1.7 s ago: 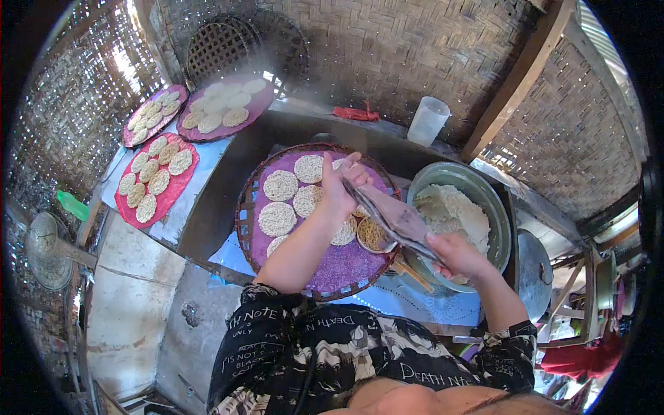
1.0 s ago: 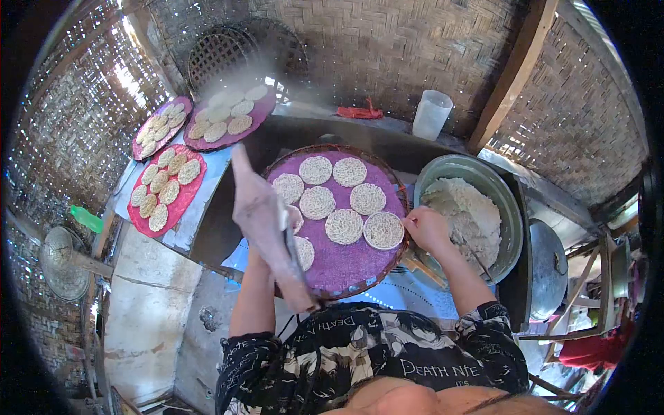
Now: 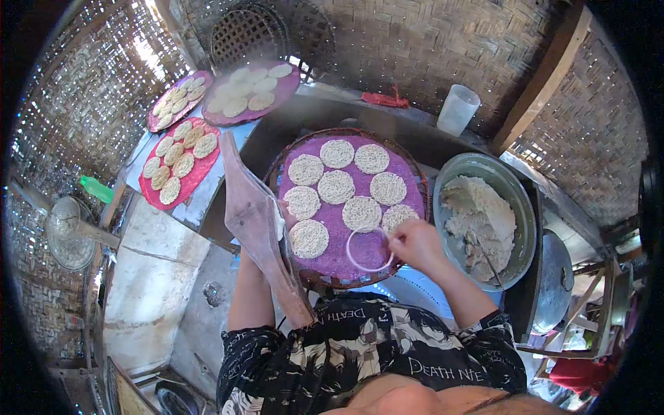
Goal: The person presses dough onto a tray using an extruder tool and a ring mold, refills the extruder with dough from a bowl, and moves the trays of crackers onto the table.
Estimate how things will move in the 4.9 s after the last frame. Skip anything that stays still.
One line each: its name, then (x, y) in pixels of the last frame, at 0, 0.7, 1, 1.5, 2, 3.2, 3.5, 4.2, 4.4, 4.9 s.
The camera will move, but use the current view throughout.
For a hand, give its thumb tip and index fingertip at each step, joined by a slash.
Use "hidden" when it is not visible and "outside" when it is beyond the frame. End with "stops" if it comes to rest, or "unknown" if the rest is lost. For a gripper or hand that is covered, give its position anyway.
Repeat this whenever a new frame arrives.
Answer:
wooden extruder body with dough barrel: (278, 223) (295, 225) (465, 175) (477, 211) (478, 171) (454, 179) (476, 204) (474, 205) (472, 199) (476, 207)
wooden extruder plunger: (252, 213) (272, 214) (488, 174) (569, 263) (514, 207) (469, 228) (469, 243) (458, 248) (458, 243) (458, 251)
white ring mold: (370, 249) (351, 255) (351, 255) (351, 255) (351, 255) (351, 255) (351, 255) hidden hidden hidden
long dough spoon: (486, 259) (486, 259) (486, 259) (486, 259) (480, 244) (501, 266) (536, 242) (521, 226) (554, 214) (526, 221)
left hand: (278, 210)/(276, 220) (293, 222)/(291, 209) (447, 204)/(447, 190) (479, 230)/(482, 220) (489, 189)/(494, 180) (465, 200)/(464, 191) (479, 224)/(483, 196) (478, 225)/(482, 206) (478, 212)/(479, 198) (483, 217)/(482, 207)
right hand: (395, 241)/(400, 242) (386, 226)/(393, 223) (483, 184)/(511, 147) (590, 262)/(601, 258) (483, 257)/(486, 253) (511, 258)/(514, 259) (552, 260)/(545, 252) (538, 246)/(542, 241) (575, 241)/(582, 238) (552, 239)/(556, 232)

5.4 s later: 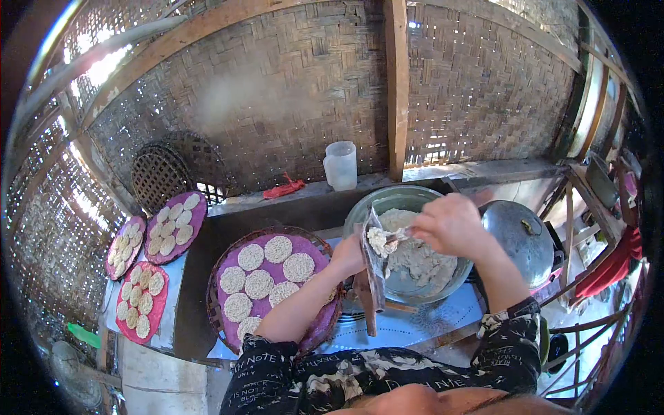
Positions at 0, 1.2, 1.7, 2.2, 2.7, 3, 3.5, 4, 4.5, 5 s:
wooden extruder body with dough barrel: (375, 247) (372, 247) (364, 236) (346, 229) (356, 230) (369, 233) (371, 226) (359, 225) (337, 215) (329, 210)
wooden extruder plunger: (366, 293) (366, 293) (360, 286) (362, 276) (374, 273) (382, 272) (384, 269) (376, 271) (361, 271) (349, 268)
long dough spoon: (405, 234) (402, 238) (413, 220) (428, 200) (399, 247) (404, 240) (405, 239) (409, 244) (401, 249) (397, 274)
left hand: (377, 253)/(371, 241) (377, 253)/(370, 243) (371, 247)/(363, 235) (358, 233)/(358, 223) (363, 232)/(368, 225) (375, 238)/(372, 226) (373, 234)/(372, 225) (368, 221)/(370, 212) (337, 226)/(349, 229) (326, 227)/(334, 230)
right hand: (421, 236)/(425, 228) (406, 239)/(413, 231) (432, 221)/(438, 211) (450, 215)/(454, 204) (416, 259)/(419, 257) (412, 248)/(420, 245) (411, 248)/(418, 247) (422, 254)/(430, 252) (406, 255)/(411, 250) (414, 280)/(415, 274)

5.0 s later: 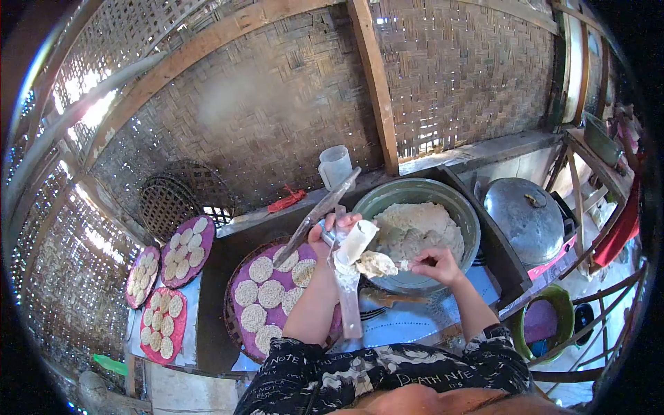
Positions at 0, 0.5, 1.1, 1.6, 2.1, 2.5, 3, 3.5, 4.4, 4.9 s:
wooden extruder body with dough barrel: (320, 213) (344, 220) (251, 269) (273, 320) (284, 325) (273, 317) (291, 321) (283, 326) (286, 326) (341, 290)
wooden extruder plunger: (347, 265) (369, 211) (335, 291) (306, 294) (292, 316) (301, 290) (302, 289) (290, 303) (293, 308) (363, 271)
long dough spoon: (399, 266) (413, 255) (426, 271) stops
left hand: (319, 229)/(327, 231) (345, 206)/(342, 192) (269, 295)/(266, 243) (282, 337)/(274, 317) (293, 341)/(283, 327) (273, 339)/(259, 306) (208, 299)/(223, 282) (201, 311)/(214, 309) (207, 309)/(223, 311) (284, 332)/(264, 305)
right hand: (415, 270)/(416, 263) (426, 261)/(428, 261) (356, 276)/(305, 293) (287, 328)/(275, 270) (293, 362)/(265, 326) (311, 326)/(305, 318) (306, 289)/(320, 322) (297, 310)/(314, 326) (295, 325)/(309, 322) (378, 339)/(373, 312)

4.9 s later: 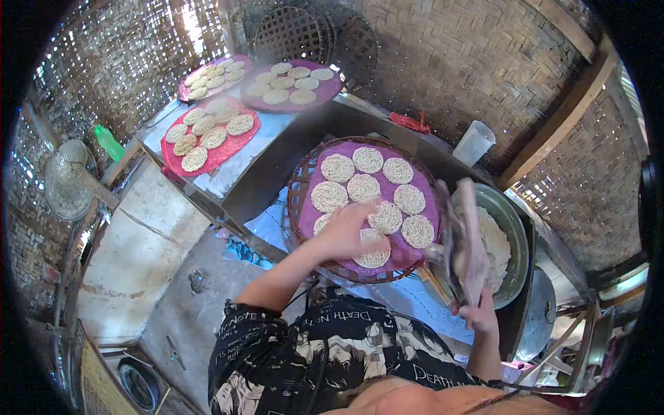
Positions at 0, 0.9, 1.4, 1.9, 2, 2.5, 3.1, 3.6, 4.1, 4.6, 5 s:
wooden extruder body with dough barrel: (449, 247) (417, 305) (406, 295) (413, 289) (405, 286) stops
wooden extruder plunger: (472, 247) (431, 310) (418, 295) (424, 284) (415, 284) stops
white ring mold: (371, 249) (403, 320) hidden hidden hidden hidden hidden hidden hidden hidden hidden
woven cracker tray with purple liner: (366, 209) (366, 209) (368, 211) (371, 211) (373, 212) (304, 133) (147, 107) (140, 117) (137, 126) (136, 128) (140, 122)
left hand: (386, 245)/(379, 202) (412, 330)/(409, 300) (364, 299)/(369, 280) (329, 269)/(327, 248) (331, 268)/(331, 246) (215, 207)/(217, 192) (130, 145)/(129, 143) (128, 147)/(126, 145) (119, 163)/(118, 157) (119, 161)/(117, 158) (124, 154)/(124, 150)
right hand: (458, 313)/(459, 286) (423, 336)/(441, 324) (411, 320)/(432, 306) (420, 300)/(439, 282) (422, 301)/(439, 284) (419, 298)/(437, 288) (349, 276)/(356, 270) (335, 279)/(336, 269) (317, 278)/(334, 264) (314, 271)/(327, 256) (308, 274)/(326, 259)

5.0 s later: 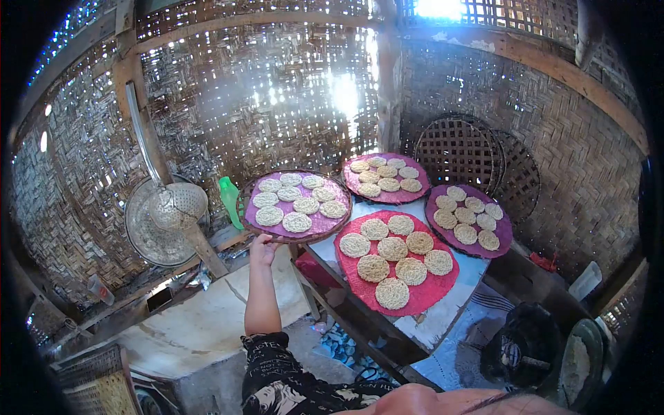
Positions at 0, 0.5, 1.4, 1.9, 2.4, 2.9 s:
left hand: (268, 237)/(267, 230) (269, 242)/(269, 238) (270, 239)/(261, 227) (269, 237)/(267, 231) (289, 296)/(292, 288) (351, 379)/(353, 372)
right hand: (478, 409)/(494, 396) (475, 408)/(492, 395) (474, 409)/(488, 400) (473, 412)/(486, 403) outside/(476, 411) outside

